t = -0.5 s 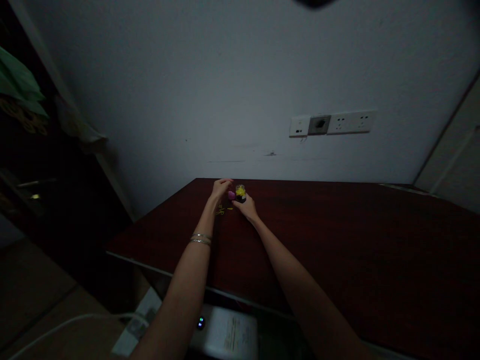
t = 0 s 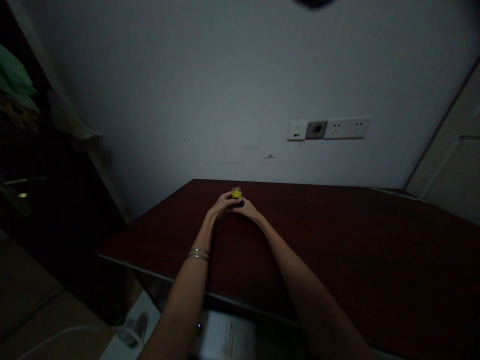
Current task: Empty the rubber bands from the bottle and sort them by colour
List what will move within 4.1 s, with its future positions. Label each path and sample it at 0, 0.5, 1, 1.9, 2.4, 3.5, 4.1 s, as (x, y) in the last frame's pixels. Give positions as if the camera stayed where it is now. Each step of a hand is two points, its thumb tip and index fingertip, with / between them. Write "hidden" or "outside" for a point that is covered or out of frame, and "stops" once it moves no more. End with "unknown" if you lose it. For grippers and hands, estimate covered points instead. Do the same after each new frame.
clump of yellow rubber bands: hidden hidden hidden (239, 194) (238, 185) (233, 225) (233, 225)
left hand: (239, 202)/(241, 196) (242, 203)/(243, 195) (242, 204)/(244, 197) (241, 204)/(243, 198) (240, 204)/(242, 198) (238, 195)/(238, 190) (236, 191)/(236, 185)
right hand: (233, 210)/(232, 200) (246, 187)/(241, 189) (233, 187)/(239, 197) (239, 193)/(243, 195) (237, 181)/(242, 186) (238, 210)/(236, 213) (241, 201)/(244, 197)

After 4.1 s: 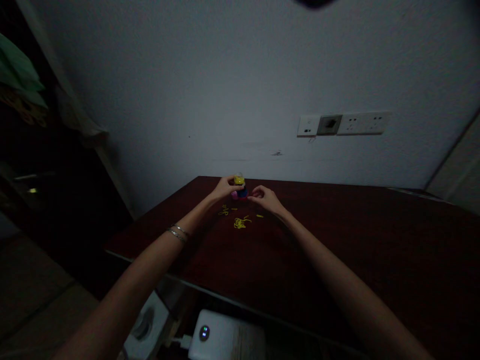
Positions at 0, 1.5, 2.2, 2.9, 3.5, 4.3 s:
small clear plastic bottle: (241, 187) (255, 199) (260, 199) (258, 199) (257, 202) (262, 201)
left hand: (243, 189)/(243, 182) (249, 200)/(250, 200) (243, 199)/(241, 203) (242, 201)/(242, 199) (248, 212)/(256, 203) (250, 204)/(247, 204)
right hand: (248, 199)/(251, 195) (255, 208)/(252, 195) (263, 208)/(260, 196) (262, 208)/(259, 195) (257, 208)/(253, 196) (266, 208)/(262, 196)

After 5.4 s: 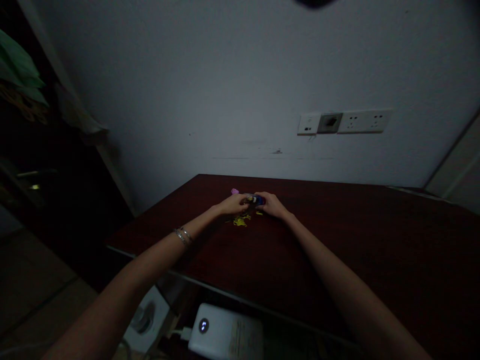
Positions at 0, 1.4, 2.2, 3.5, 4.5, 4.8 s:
small clear plastic bottle: (257, 200) (254, 194) (244, 189) (249, 182) stops
bunch of red rubber bands: hidden (261, 192) (245, 182) (256, 177) stops
left hand: (247, 207)/(253, 204) (238, 205)/(235, 206) (232, 201)/(232, 205) (233, 193)/(236, 196) (234, 198)/(236, 198) (238, 197)/(237, 197)
right hand: (257, 208)/(253, 195) (254, 200)/(254, 186) (242, 189)/(245, 178) (251, 178)/(253, 174) stops

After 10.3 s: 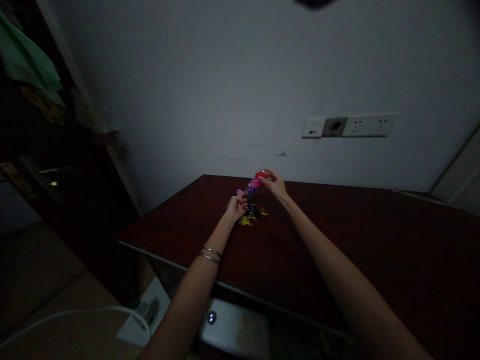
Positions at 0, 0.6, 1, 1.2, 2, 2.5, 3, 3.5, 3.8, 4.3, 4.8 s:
bunch of pink rubber bands: (255, 184) (255, 184) (259, 183) (256, 185) (252, 189) (255, 185) (250, 189) (249, 193) (247, 198) (245, 202) (248, 204)
bunch of red rubber bands: (262, 176) (263, 178) (267, 174) (264, 175) (261, 180) (260, 175) (253, 181) (250, 185) (250, 185) (252, 182) (249, 185)
right hand: (259, 177)/(263, 169) (259, 179)/(261, 172) (263, 175)/(269, 167) (261, 176)/(266, 168) (258, 180)/(262, 172) (257, 176)/(262, 163) (253, 175)/(256, 164) (250, 179)/(253, 167) (250, 178)/(253, 166) (255, 175)/(260, 164) (251, 179)/(254, 169)

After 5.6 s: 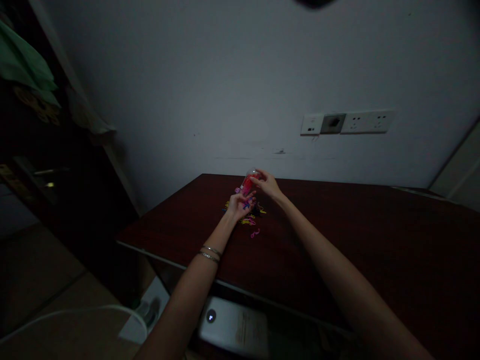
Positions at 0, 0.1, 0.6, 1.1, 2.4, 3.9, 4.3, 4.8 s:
small clear plastic bottle: (250, 182) (250, 182) (257, 177) (251, 182) (250, 176) (255, 173) (251, 175) (247, 175)
bunch of red rubber bands: (247, 186) (248, 185) (253, 182) (249, 188) (241, 201) stops
left hand: (247, 199)/(252, 190) (247, 201)/(253, 191) (245, 200)/(246, 191) (238, 193)/(241, 189) stops
right hand: (251, 178)/(254, 169) (251, 178)/(253, 169) (258, 174)/(263, 164) (250, 179)/(254, 168) (248, 175)/(252, 161) (256, 171)/(263, 159) (251, 174)/(256, 161) (246, 177)/(248, 162)

